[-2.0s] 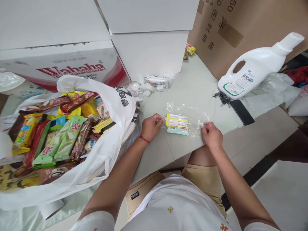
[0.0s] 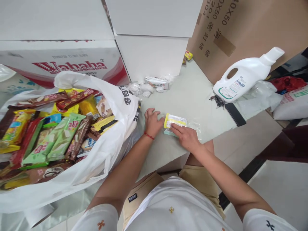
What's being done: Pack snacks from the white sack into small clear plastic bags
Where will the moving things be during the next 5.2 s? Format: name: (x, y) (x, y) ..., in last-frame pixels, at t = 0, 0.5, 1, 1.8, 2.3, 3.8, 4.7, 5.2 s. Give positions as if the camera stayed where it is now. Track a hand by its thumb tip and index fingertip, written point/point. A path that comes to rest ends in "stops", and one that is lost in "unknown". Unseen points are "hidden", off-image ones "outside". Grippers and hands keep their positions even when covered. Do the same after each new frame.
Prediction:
green and yellow snack packets: (175, 124) (172, 124) (172, 124) (173, 121) (172, 120) (177, 125) (173, 123) (166, 131)
clear plastic bag: (184, 127) (178, 125) (178, 126) (181, 124) (179, 125) (179, 126) (173, 123) (166, 132)
left hand: (163, 117)/(162, 113) (156, 119)/(155, 122) (158, 122)/(156, 127) (170, 129)/(172, 117) (175, 130)/(175, 122) (179, 141)/(183, 124) (177, 126)/(174, 120) (165, 127)/(166, 123)
right hand: (179, 132)/(170, 128) (171, 131)/(163, 126) (171, 134)/(159, 125) (175, 127)/(175, 110) (177, 116)/(173, 120) (182, 132)/(180, 120) (182, 127)/(177, 113) (174, 135)/(172, 132)

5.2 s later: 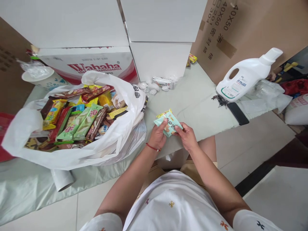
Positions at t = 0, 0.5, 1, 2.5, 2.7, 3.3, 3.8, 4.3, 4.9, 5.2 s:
green and yellow snack packets: (168, 123) (174, 130) (181, 125) (173, 130) (169, 124) (183, 118) (187, 115) (200, 118) (196, 58) (194, 63)
clear plastic bag: (168, 123) (174, 130) (181, 125) (173, 130) (169, 124) (183, 118) (187, 115) (199, 118) (196, 58) (194, 63)
left hand: (168, 118)/(169, 116) (163, 119)/(170, 121) (178, 128)/(176, 137) (165, 121)/(168, 121) (161, 117)/(163, 117) (167, 115)/(172, 118) (165, 114)/(174, 118) (168, 118)/(172, 121) stops
right hand: (175, 126)/(174, 124) (179, 125)/(177, 128) (187, 123)/(182, 127) (177, 124)/(174, 125) (181, 123)/(177, 122) (186, 116)/(185, 116) (187, 115)/(184, 115) (203, 113)/(200, 111) (206, 60)/(202, 66) (184, 86)/(184, 86)

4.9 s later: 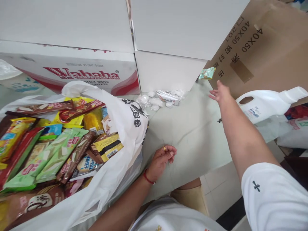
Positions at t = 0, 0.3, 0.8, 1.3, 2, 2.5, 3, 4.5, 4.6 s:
clear plastic bag: hidden hidden (155, 98) (175, 144) (176, 156) (178, 154) (200, 145) (180, 160) (180, 163)
folded wad of clear plastic: hidden hidden (153, 98) (172, 146) (173, 160) (177, 155) (156, 120) stops
left hand: (174, 152)/(176, 152) (174, 153)/(176, 152) (173, 154)/(175, 152) (165, 144)/(171, 148) (182, 164)/(179, 151) (181, 164)/(174, 148) (169, 132)/(157, 121) (163, 151)/(169, 149) (175, 159)/(172, 157)
right hand: (220, 81)/(215, 87) (192, 105)/(191, 105) (159, 100)/(161, 102) (177, 142)/(179, 145) (191, 144)/(186, 143) (182, 159)/(180, 159) (208, 147)/(205, 149) (195, 155)/(196, 154) (195, 155)/(195, 154)

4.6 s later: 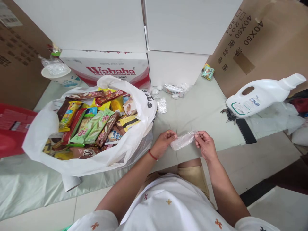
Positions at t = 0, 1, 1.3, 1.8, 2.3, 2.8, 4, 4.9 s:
clear plastic bag: (182, 141) (184, 137) (185, 133) (184, 137) (184, 137) (178, 143) (181, 137) (186, 138)
left hand: (178, 134)/(176, 136) (178, 136)/(175, 138) (176, 134)/(174, 139) (170, 130)/(172, 135) (178, 134)/(175, 136) (173, 130)/(173, 138) (178, 141)/(173, 135) (167, 137)/(164, 137)
right hand: (195, 135)/(196, 135) (193, 134)/(192, 136) (185, 139)/(184, 136) (193, 143)/(193, 144) (203, 135)/(203, 137) (185, 137)/(185, 138) (182, 137)/(179, 136) (213, 132)/(215, 131)

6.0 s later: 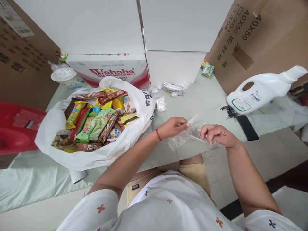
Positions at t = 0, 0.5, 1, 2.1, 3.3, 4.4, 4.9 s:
clear plastic bag: (192, 133) (190, 125) (188, 124) (190, 124) (189, 128) (188, 132) (187, 132)
left hand: (192, 125)/(186, 132) (171, 115)/(170, 124) (178, 126)/(176, 130) (170, 122)/(168, 125) (174, 122)/(177, 123) (181, 131)/(180, 120) (183, 136)/(181, 122)
right hand: (209, 139)/(211, 146) (209, 112)/(208, 113) (184, 124)/(185, 129) (209, 116)/(212, 120) (169, 144)/(166, 145) (206, 137)/(208, 138) (195, 113)/(198, 114)

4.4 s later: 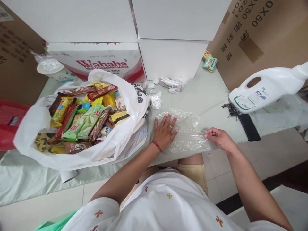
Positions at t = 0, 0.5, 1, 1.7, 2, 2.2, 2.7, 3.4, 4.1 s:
clear plastic bag: (185, 132) (184, 130) (190, 120) (187, 122) (189, 118) (189, 118) (188, 118) stops
left hand: (177, 130)/(177, 118) (180, 136)/(178, 120) (173, 132)/(169, 118) (168, 125)/(174, 122) stops
right hand: (204, 137)/(206, 138) (194, 111)/(197, 111) (201, 101)/(202, 102) (173, 138)/(173, 138) (185, 136)/(181, 135) (186, 138)/(182, 137) (187, 143)/(182, 142) (177, 138)/(174, 138) (182, 141)/(178, 140)

